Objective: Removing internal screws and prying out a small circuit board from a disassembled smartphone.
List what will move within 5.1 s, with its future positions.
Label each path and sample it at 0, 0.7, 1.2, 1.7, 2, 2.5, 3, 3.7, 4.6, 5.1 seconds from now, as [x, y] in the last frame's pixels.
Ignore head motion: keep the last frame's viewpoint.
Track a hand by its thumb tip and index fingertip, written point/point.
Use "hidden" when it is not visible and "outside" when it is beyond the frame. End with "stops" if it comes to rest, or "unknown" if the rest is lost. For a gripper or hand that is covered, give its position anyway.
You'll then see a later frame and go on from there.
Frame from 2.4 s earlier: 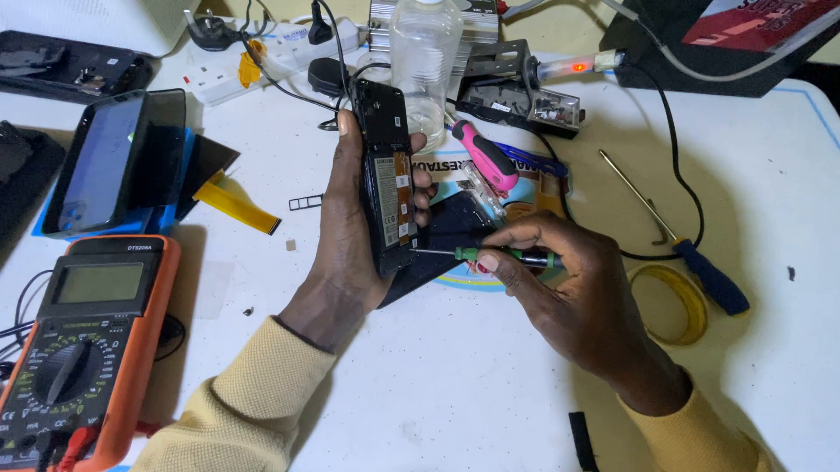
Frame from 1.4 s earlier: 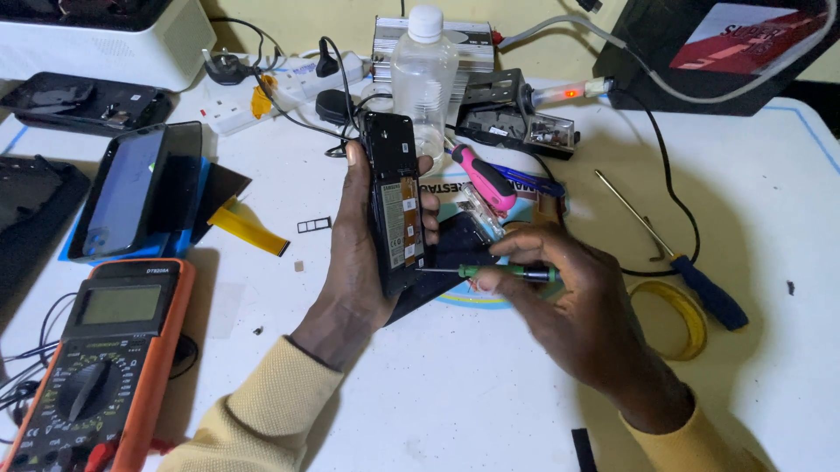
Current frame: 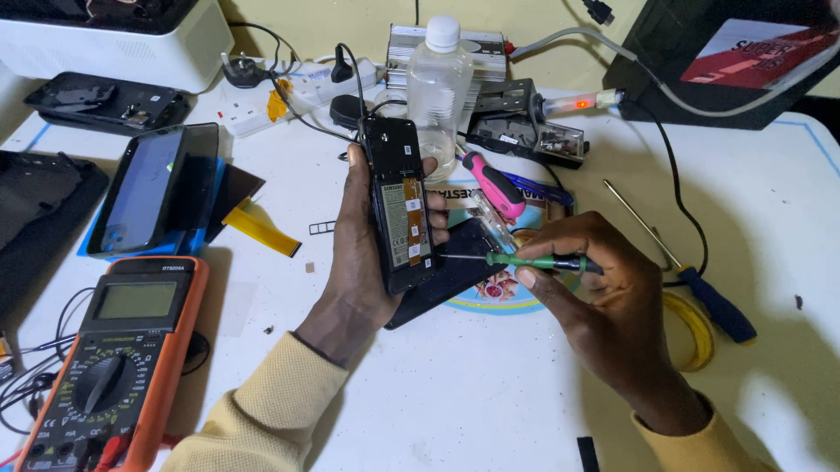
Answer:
opened black smartphone with exposed battery: [399, 206] [403, 204] [401, 202] [400, 202] [399, 202] [399, 202] [402, 203] [391, 198] [412, 219] [416, 222]
green and black precision screwdriver: [522, 261] [527, 269] [534, 262] [532, 261] [531, 256] [534, 251] [534, 257] [537, 256] [542, 247] [537, 252]
small black plastic phone board cover: [411, 277] [412, 276] [410, 276] [410, 276] [411, 274] [411, 275] [412, 277] [397, 272] [406, 294] [408, 294]
left hand: [347, 154]/[439, 160] [351, 149]/[448, 160] [343, 148]/[446, 155] [343, 147]/[445, 156] [342, 147]/[443, 155] [342, 147]/[443, 155] [346, 151]/[446, 159] [329, 139]/[439, 159] [406, 158]/[464, 200] [387, 155]/[470, 198]
right hand: [526, 268]/[525, 259] [529, 267]/[531, 260] [541, 251]/[547, 254] [539, 249]/[544, 252] [540, 247]/[540, 249] [540, 248]/[540, 246] [534, 256]/[536, 252] [535, 256]/[540, 250] [548, 245]/[553, 240] [544, 250]/[544, 242]

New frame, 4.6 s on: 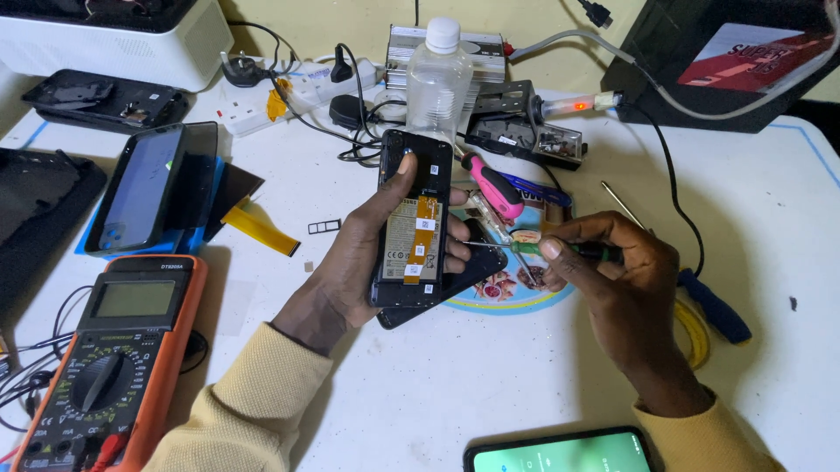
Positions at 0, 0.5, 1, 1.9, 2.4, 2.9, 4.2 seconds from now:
green and black precision screwdriver: [541, 248] [536, 252] [522, 268] [509, 266] [502, 264] [514, 265] [506, 283]
small black plastic phone board cover: [406, 294] [407, 294] [416, 293] [417, 286] [420, 286] [423, 285] [430, 286]
left hand: [406, 158]/[464, 200] [388, 155]/[470, 199] [381, 157]/[479, 189] [365, 154]/[469, 173] [364, 155]/[460, 175] [363, 163]/[461, 177] [361, 167]/[454, 181]
right hand: [547, 245]/[552, 241] [543, 251]/[543, 242] [519, 273]/[524, 259] [514, 270]/[506, 264] [512, 263]/[503, 267] [484, 286]/[490, 287] [471, 290]/[480, 290]

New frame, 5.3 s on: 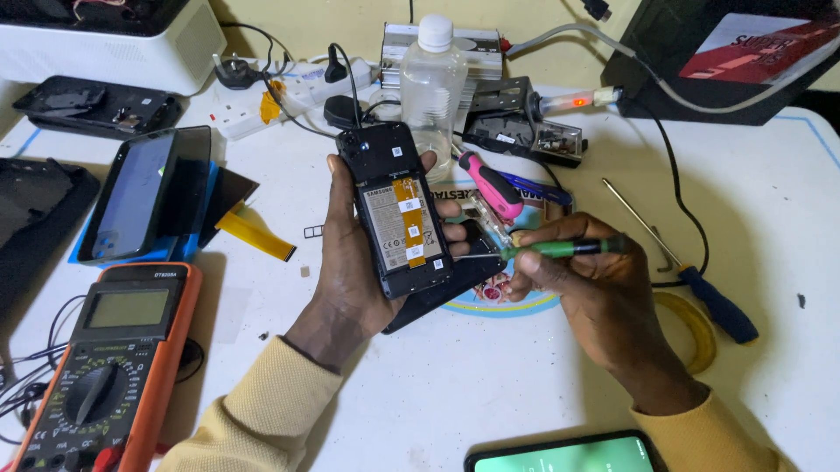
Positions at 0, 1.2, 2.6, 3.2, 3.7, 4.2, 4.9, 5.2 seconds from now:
opened black smartphone with exposed battery: [396, 210] [435, 224] [427, 229] [410, 224] [418, 229] [426, 231] [362, 198] [388, 207]
green and black precision screwdriver: [543, 249] [518, 245] [521, 242] [536, 253] [513, 284] [507, 287] [528, 257] [538, 258]
small black plastic phone board cover: [419, 278] [432, 297] [430, 305] [430, 292] [436, 297] [443, 309] [480, 273] [478, 249]
left hand: [331, 161]/[435, 159] [391, 176]/[476, 235] [374, 174]/[466, 233] [350, 171]/[448, 176] [357, 174]/[454, 182] [368, 177]/[469, 220] [292, 152]/[397, 143] [322, 157]/[429, 155]
right hand: [523, 261]/[523, 243] [488, 261]/[494, 243] [498, 256]/[477, 254] [514, 266]/[502, 262] [455, 309]/[481, 272] [459, 317]/[480, 290] [490, 277]/[503, 270] [482, 281]/[490, 258]

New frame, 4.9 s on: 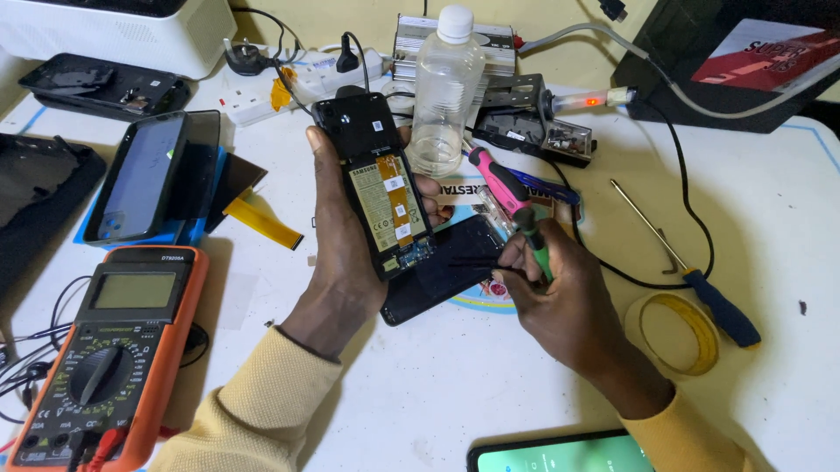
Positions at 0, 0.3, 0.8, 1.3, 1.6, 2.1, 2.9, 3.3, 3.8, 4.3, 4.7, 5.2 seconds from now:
opened black smartphone with exposed battery: [375, 186] [400, 197] [415, 204] [416, 205] [417, 205] [421, 208] [462, 228] [456, 228] [409, 216] [405, 221] stops
green and black precision screwdriver: [538, 253] [549, 254] [607, 249] [595, 259] [569, 262] [548, 260] [548, 263] [527, 264] [575, 262] [544, 295] [528, 298] [504, 335]
small black plastic phone board cover: [491, 266] [493, 239] stops
left hand: [309, 136]/[412, 133] [338, 143]/[443, 146] [356, 149]/[460, 154] [356, 148]/[463, 155] [356, 148]/[464, 153] [397, 161]/[460, 156] [468, 198]/[505, 185] [451, 193]/[487, 155] [387, 167]/[430, 154] [390, 165]/[423, 161] [395, 168]/[425, 160] [410, 172]/[416, 207]
right hand: [499, 272]/[513, 265] [491, 275]/[501, 252] [613, 222]/[580, 269] [600, 230]/[563, 282] [568, 237]/[546, 278] [484, 298]/[527, 289] [471, 299]/[516, 292] [476, 294]/[483, 216] [578, 235]/[538, 278] [492, 288]/[502, 282] [484, 292]/[490, 283] [478, 305]/[486, 312]

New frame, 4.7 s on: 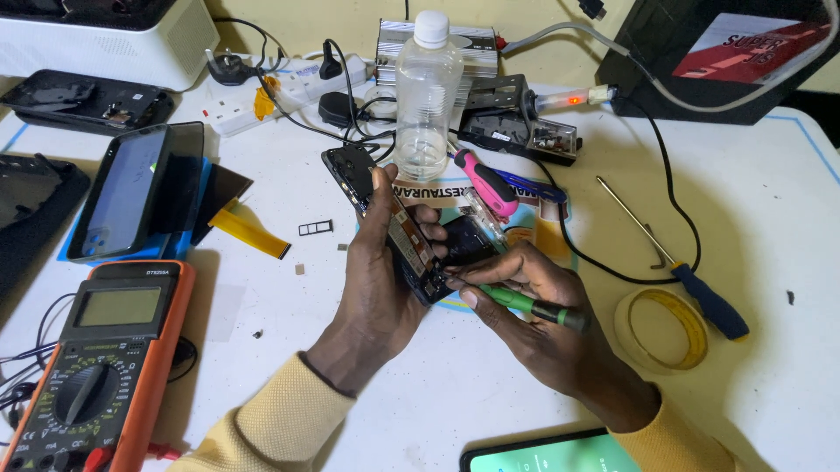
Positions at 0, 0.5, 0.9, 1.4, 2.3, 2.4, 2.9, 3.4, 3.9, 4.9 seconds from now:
opened black smartphone with exposed battery: [392, 224] [394, 229] [398, 228] [393, 224] [400, 224] [400, 223] [420, 240] stops
green and black precision screwdriver: [513, 299] [490, 337] [498, 328] [510, 333] [542, 278] [537, 270] [513, 311] [507, 326] [501, 336] [527, 299]
left hand: [376, 174]/[407, 165] [391, 177]/[400, 212] [403, 184]/[404, 206] [377, 172]/[417, 166] [410, 191]/[422, 161] [414, 197]/[420, 159] [410, 192]/[450, 190] [406, 182]/[483, 212] [411, 184]/[482, 212] [409, 185]/[457, 190]
right hand: [469, 295]/[475, 285] [464, 308]/[471, 315] [462, 311]/[469, 301] [468, 313]/[478, 305] [497, 257]/[492, 249] [494, 257]/[492, 247] [470, 290]/[480, 278] [472, 293]/[473, 299] [483, 304]/[474, 311] [469, 283]/[494, 276]

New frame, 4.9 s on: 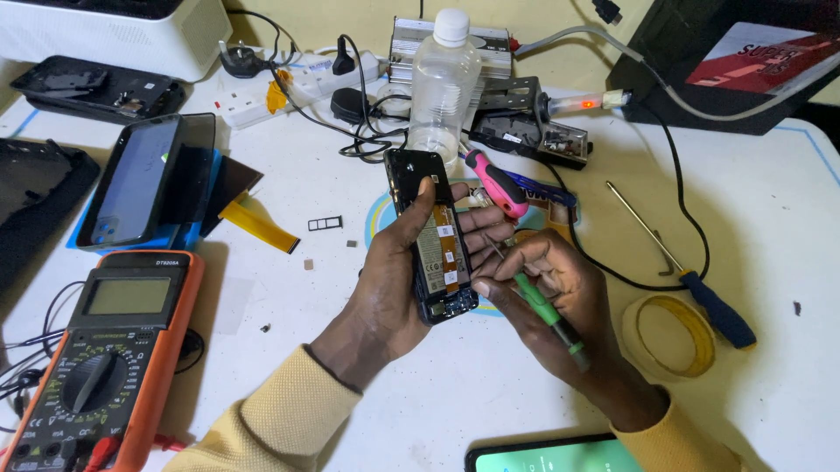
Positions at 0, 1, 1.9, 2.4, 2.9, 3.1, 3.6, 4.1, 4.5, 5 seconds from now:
opened black smartphone with exposed battery: [434, 236] [404, 221] stops
green and black precision screwdriver: [538, 302] [531, 320] [508, 332] [507, 334] [499, 330] [502, 331] [521, 311] [536, 325] [524, 327] [516, 331]
left hand: [424, 183]/[470, 189] [391, 167]/[427, 166] [387, 171]/[418, 165] [388, 171]/[416, 165] [404, 170]/[432, 199] [396, 173]/[420, 169] [391, 173]/[427, 171] [389, 169]/[432, 165] stops
right hand: [479, 284]/[505, 277] [490, 308]/[474, 297] [474, 315]/[461, 298] [472, 318]/[461, 304] [468, 311]/[459, 296] [468, 308]/[461, 295] [485, 297]/[480, 281] [483, 310]/[488, 303] [477, 306]/[474, 296] [474, 307]/[470, 300]

